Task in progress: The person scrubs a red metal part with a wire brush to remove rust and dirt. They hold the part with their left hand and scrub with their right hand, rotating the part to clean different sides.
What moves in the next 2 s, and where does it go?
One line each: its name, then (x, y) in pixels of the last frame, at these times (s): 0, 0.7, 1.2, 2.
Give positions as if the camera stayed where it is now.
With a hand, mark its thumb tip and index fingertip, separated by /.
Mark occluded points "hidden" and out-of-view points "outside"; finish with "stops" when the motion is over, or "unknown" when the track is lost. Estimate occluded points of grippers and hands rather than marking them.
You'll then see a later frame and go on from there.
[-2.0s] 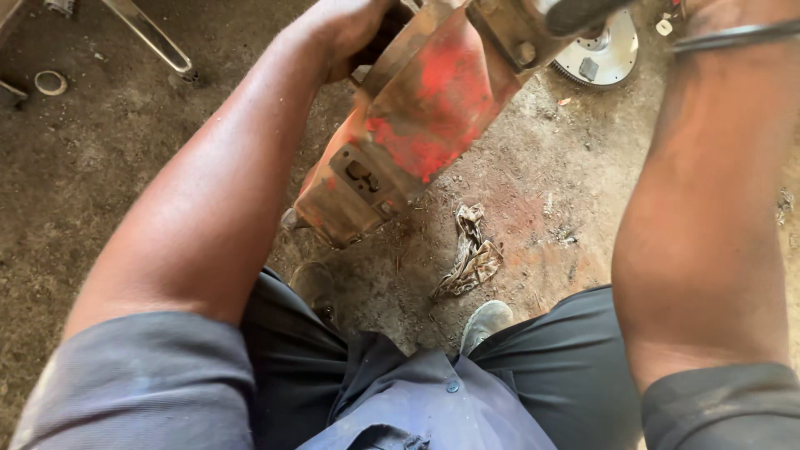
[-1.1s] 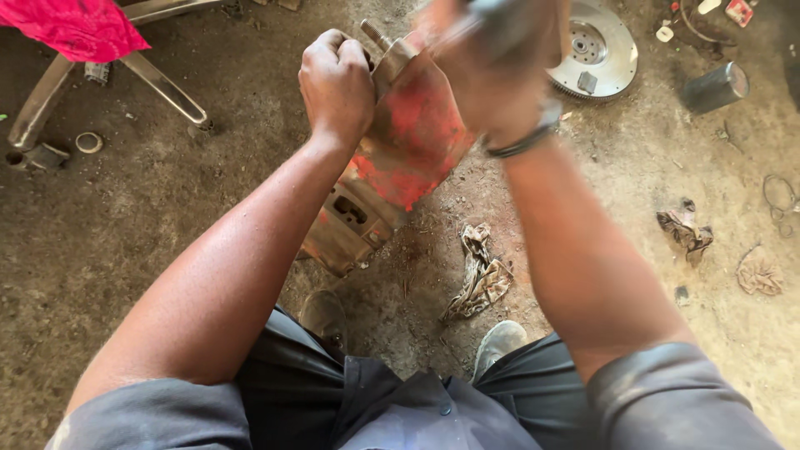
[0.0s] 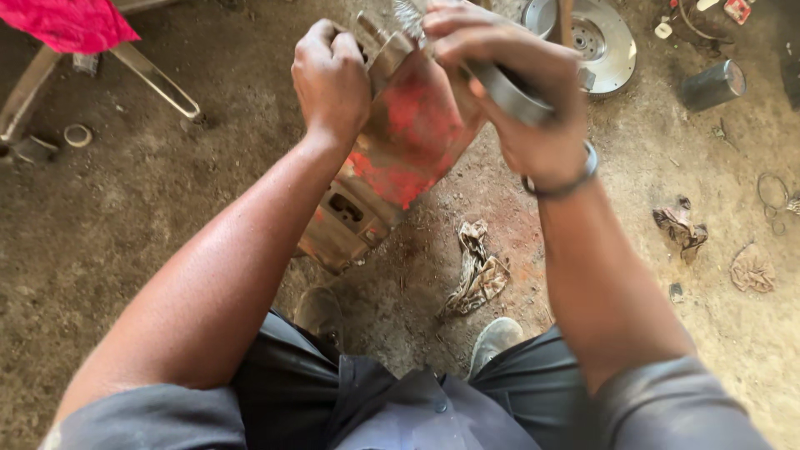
red metal housing with bracket: (400, 135) (399, 132) (393, 136) (390, 121)
black-handled wire brush: (469, 63) (504, 55) (482, 127) (372, 202)
left hand: (339, 36)/(349, 47) (335, 34)/(344, 41) (335, 33)/(346, 45) (318, 14)/(326, 46)
right hand: (474, 74)/(465, 39) (493, 82)/(503, 65) (427, 219)/(439, 213) (351, 303)/(358, 292)

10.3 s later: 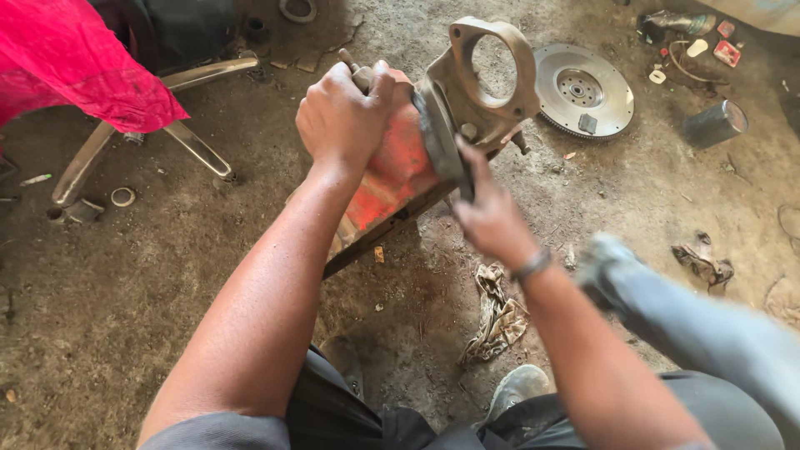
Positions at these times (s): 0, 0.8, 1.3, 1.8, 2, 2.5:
black-handled wire brush: (444, 138) (450, 172) (449, 153) (444, 127) (463, 184) (460, 202)
right hand: (459, 203)/(461, 137) (472, 227)/(468, 164) (466, 228)/(466, 159) (467, 192)/(465, 129) (484, 232)/(478, 170) (502, 251)/(480, 195)

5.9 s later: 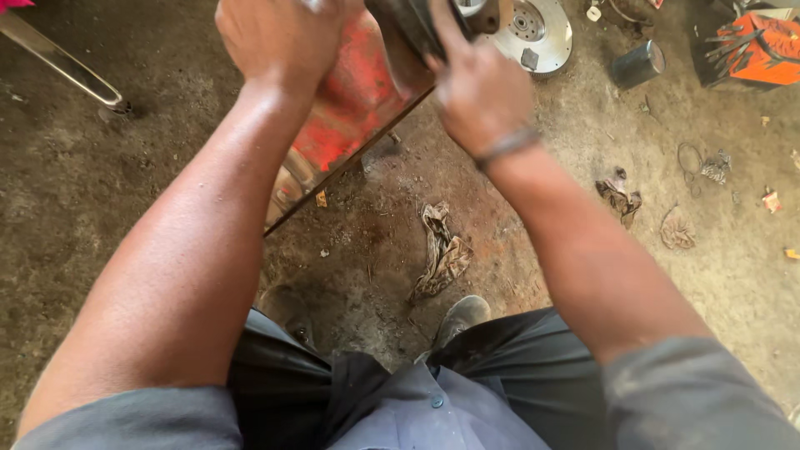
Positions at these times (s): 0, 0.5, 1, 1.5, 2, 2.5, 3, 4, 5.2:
red metal housing with bracket: (352, 94) (352, 94) (351, 94) (350, 93) (356, 88) (355, 84) (355, 89) (361, 77) (359, 90)
black-handled wire brush: (428, 25) (514, 117) (471, 54) (495, 54) (457, 117) (338, 199) (479, 67) (446, 103) (378, 190)
right hand: (436, 64)/(443, 4) (518, 173)/(528, 109) (480, 110)/(492, 61) (474, 82)/(484, 62) (424, 157)/(445, 134) (344, 219)/(346, 204) (463, 68)/(471, 60) (434, 108)/(434, 106) (379, 189)/(388, 165)

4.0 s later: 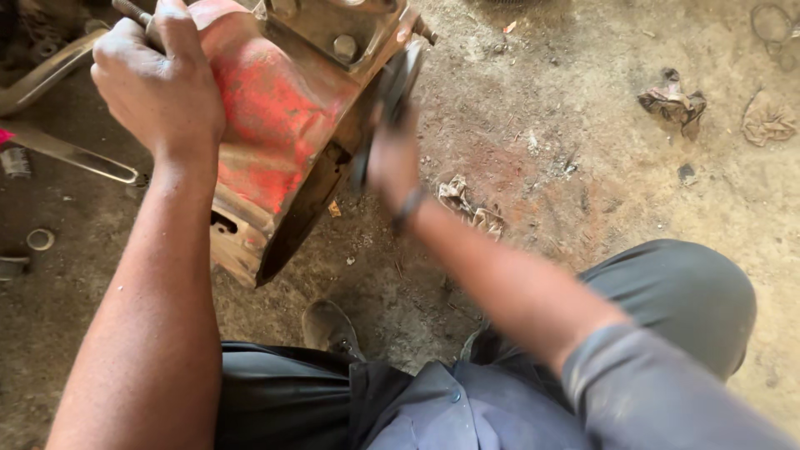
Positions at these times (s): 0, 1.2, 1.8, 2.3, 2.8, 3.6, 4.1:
red metal housing with bracket: (281, 119) (289, 129) (290, 125) (256, 122) (215, 113) (273, 115) (334, 112)
black-handled wire brush: (394, 100) (316, 232) (423, 58) (406, 56) (361, 79) (411, 96) (401, 110)
left hand: (172, 11)/(171, 65) (184, 24)/(177, 51) (184, 5)/(181, 60) (127, 20)/(127, 57) outside/(110, 11) outside (280, 59)/(285, 45)
right hand: (379, 113)/(385, 105) (310, 234)/(325, 201) (408, 90)/(436, 52) (429, 114)/(425, 52) (402, 150)/(384, 87) (434, 161)/(429, 88) (422, 162)/(421, 110)

